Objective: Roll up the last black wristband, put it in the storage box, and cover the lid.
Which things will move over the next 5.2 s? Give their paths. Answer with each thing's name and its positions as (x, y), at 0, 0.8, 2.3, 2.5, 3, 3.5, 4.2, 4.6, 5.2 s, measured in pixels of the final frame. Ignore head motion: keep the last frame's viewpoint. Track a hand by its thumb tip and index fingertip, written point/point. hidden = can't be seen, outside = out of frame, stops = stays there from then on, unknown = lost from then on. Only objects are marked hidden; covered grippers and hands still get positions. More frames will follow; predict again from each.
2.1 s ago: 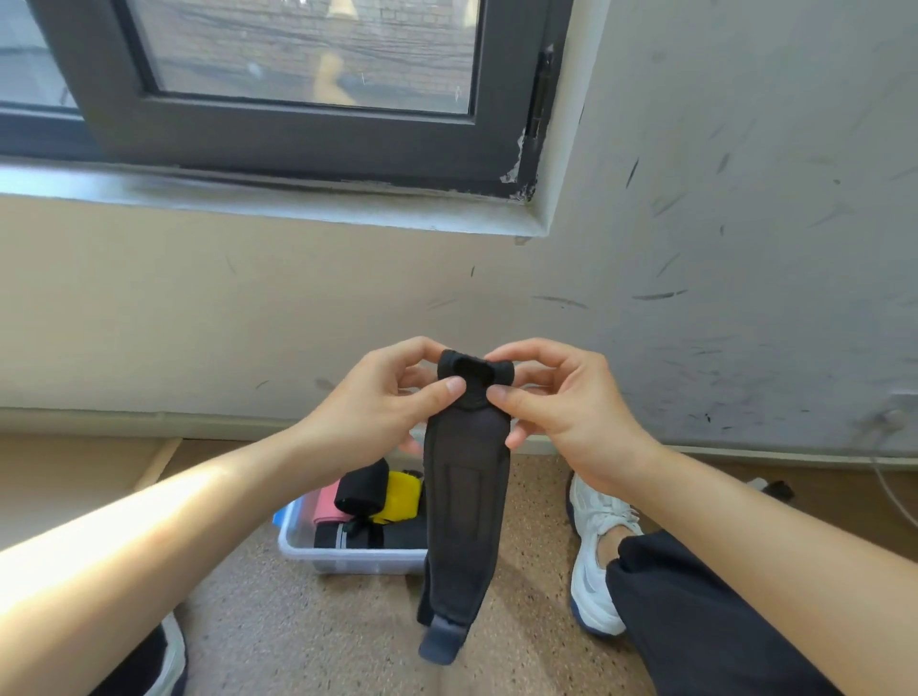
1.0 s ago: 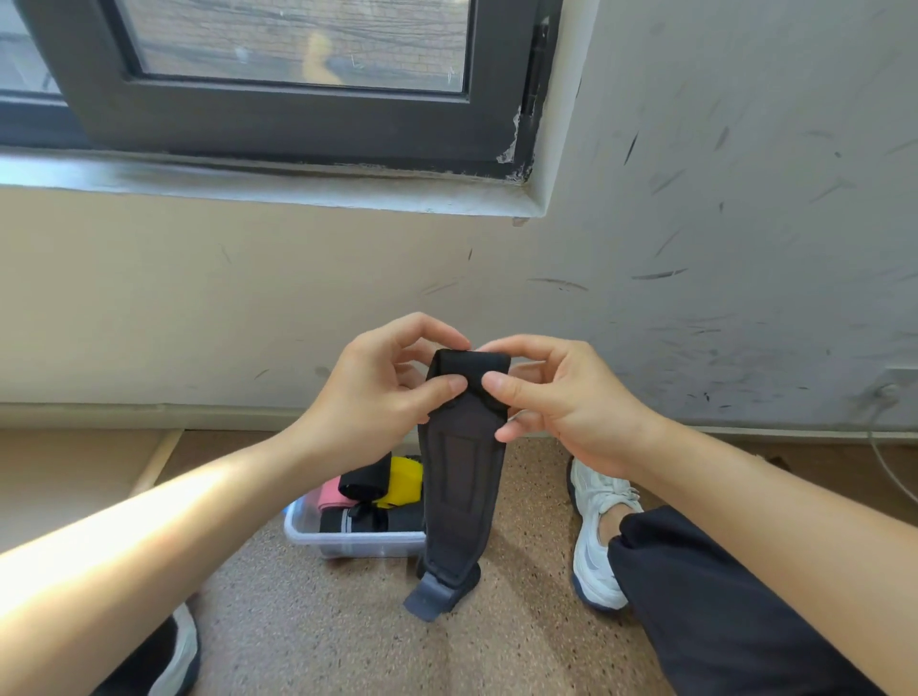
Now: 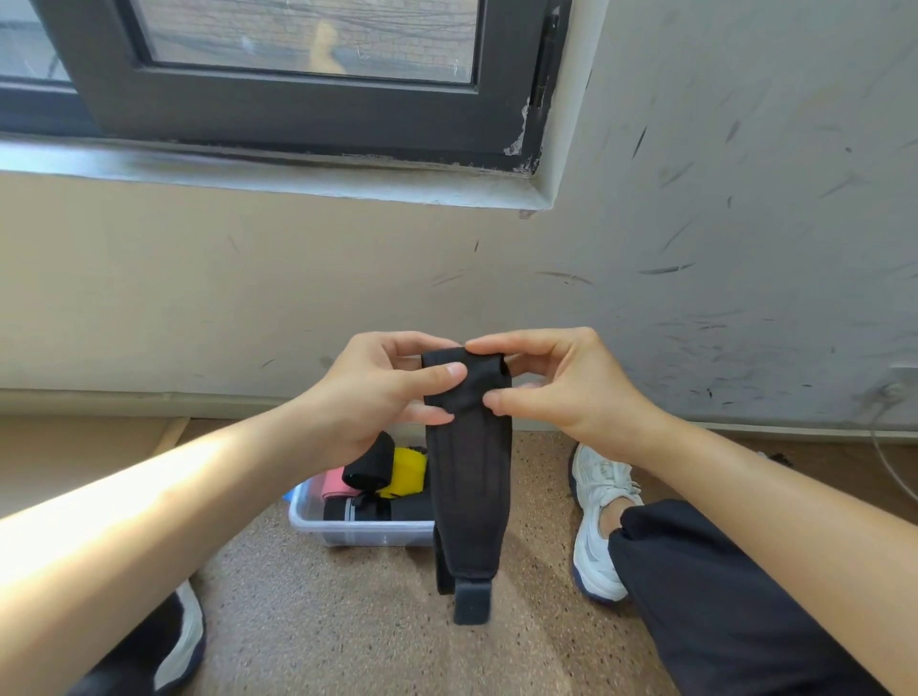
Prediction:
black wristband: (469, 462) (442, 470) (448, 473) (456, 459) (474, 467) (458, 462) (472, 467) (463, 453) (474, 448)
left hand: (460, 375)/(465, 359) (467, 344)/(452, 376) (452, 366)/(462, 352) (452, 364)/(468, 353) (472, 362)/(481, 369) (457, 375)/(467, 350) (470, 364)/(476, 354) (466, 375)/(474, 338) (479, 362)/(477, 353)
right hand: (489, 396)/(472, 347) (480, 389)/(470, 338) (500, 353)/(467, 345) (494, 370)/(468, 353) (501, 378)/(490, 343) (496, 362)/(473, 353) (496, 385)/(486, 347) (499, 361)/(480, 349) (491, 382)/(491, 337)

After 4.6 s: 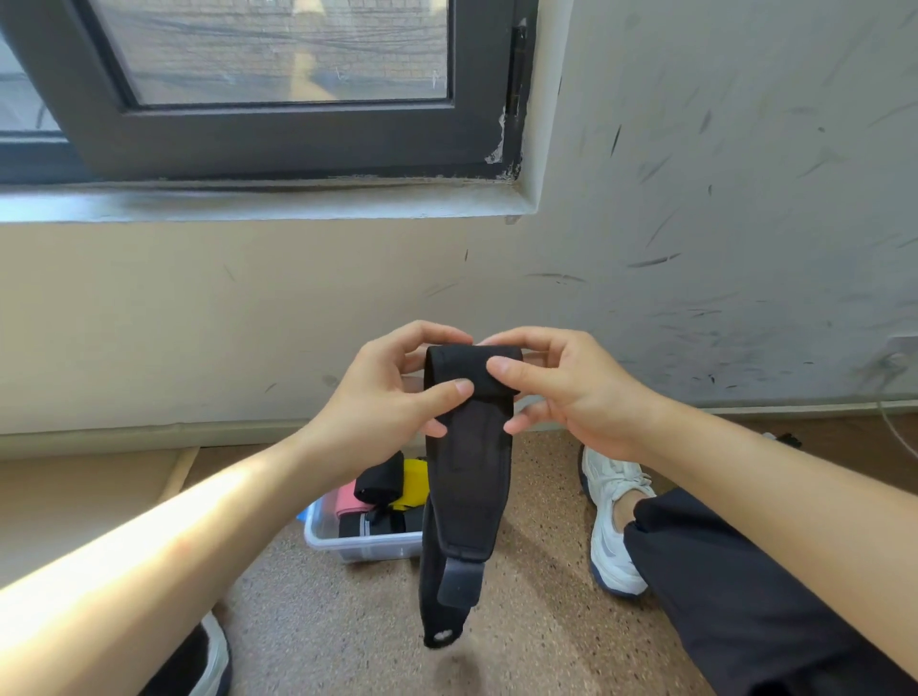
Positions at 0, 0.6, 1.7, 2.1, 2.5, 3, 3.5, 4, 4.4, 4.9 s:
black wristband: (468, 459) (478, 453) (463, 432) (467, 429) (467, 422) (464, 421) (468, 425) (463, 420) stops
left hand: (464, 383)/(470, 346) (476, 369)/(474, 360) (463, 371)/(467, 359) (466, 395)/(468, 338) (459, 351)/(476, 354) (462, 389)/(462, 335) (459, 356)/(475, 353) (453, 388)/(457, 343) (463, 372)/(481, 361) (462, 375)/(466, 352)
right hand: (495, 367)/(476, 356) (489, 387)/(486, 343) (479, 393)/(480, 343) (489, 358)/(466, 357) (490, 389)/(483, 343) (491, 350)/(464, 356) (487, 380)/(478, 345) (494, 347)/(461, 357) (484, 364)/(472, 339) (480, 392)/(468, 343)

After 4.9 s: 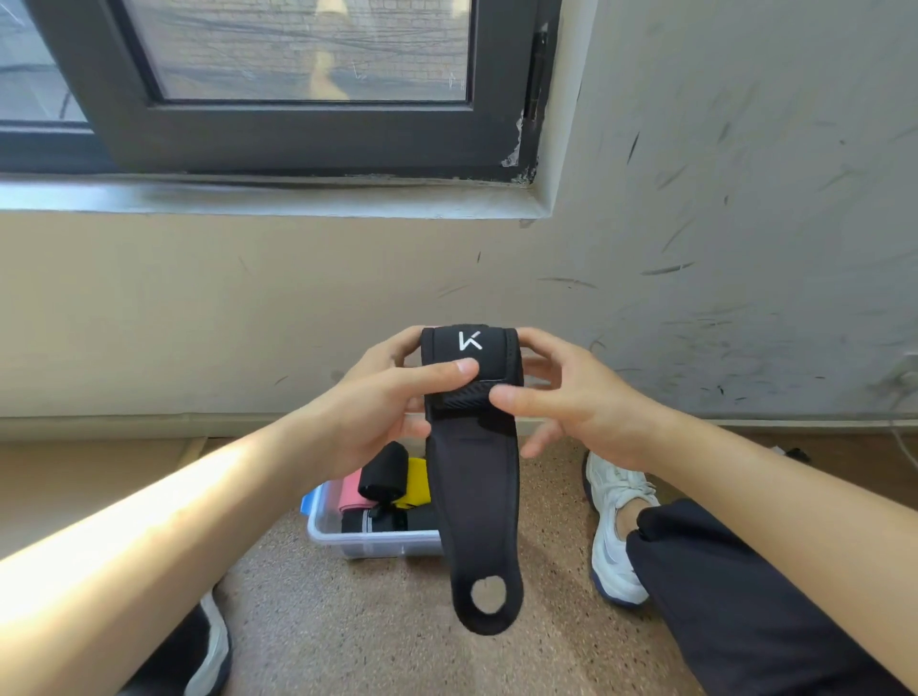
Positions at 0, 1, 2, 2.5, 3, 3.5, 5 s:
black wristband: (472, 416) (473, 387) (470, 369) (440, 426) (442, 468) (452, 466) (429, 467)
clear plastic lid with blue handle: hidden hidden hidden hidden (435, 425) (435, 425) (419, 436)
left hand: (473, 376)/(477, 353) (471, 372)/(471, 348) (457, 382)/(451, 328) (436, 430)/(409, 408) (455, 466)/(433, 442) (456, 461)/(436, 445) (394, 498)/(393, 483)
right hand: (489, 393)/(479, 344) (495, 409)/(486, 337) (495, 370)/(471, 340) (462, 413)/(451, 382) (474, 509)/(476, 456) (480, 517)/(478, 463) (476, 459)/(479, 441)

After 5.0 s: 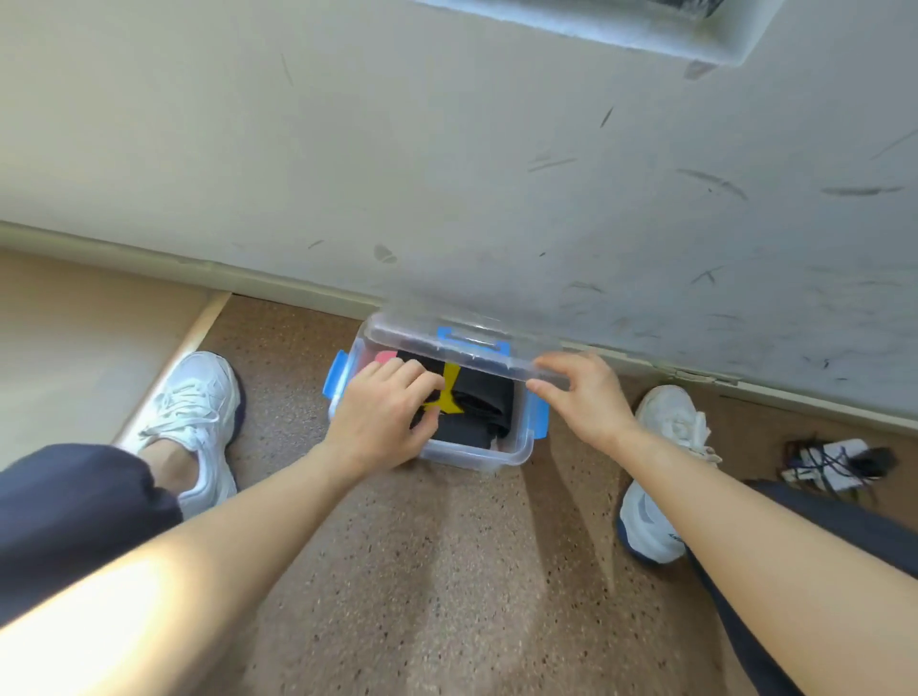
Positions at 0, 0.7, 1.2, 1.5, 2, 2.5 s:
clear plastic lid with blue handle: (466, 342) (441, 385) stops
left hand: (430, 404)/(431, 388) (402, 433)/(398, 400) (405, 432)/(400, 398) (407, 430)/(400, 398) (406, 426)/(401, 398) (354, 375)/(315, 371)
right hand: (530, 382)/(535, 362) (492, 443)/(493, 407) (518, 397)/(546, 395) (520, 392)/(546, 385) (509, 406)/(538, 374) (436, 420)/(439, 380)

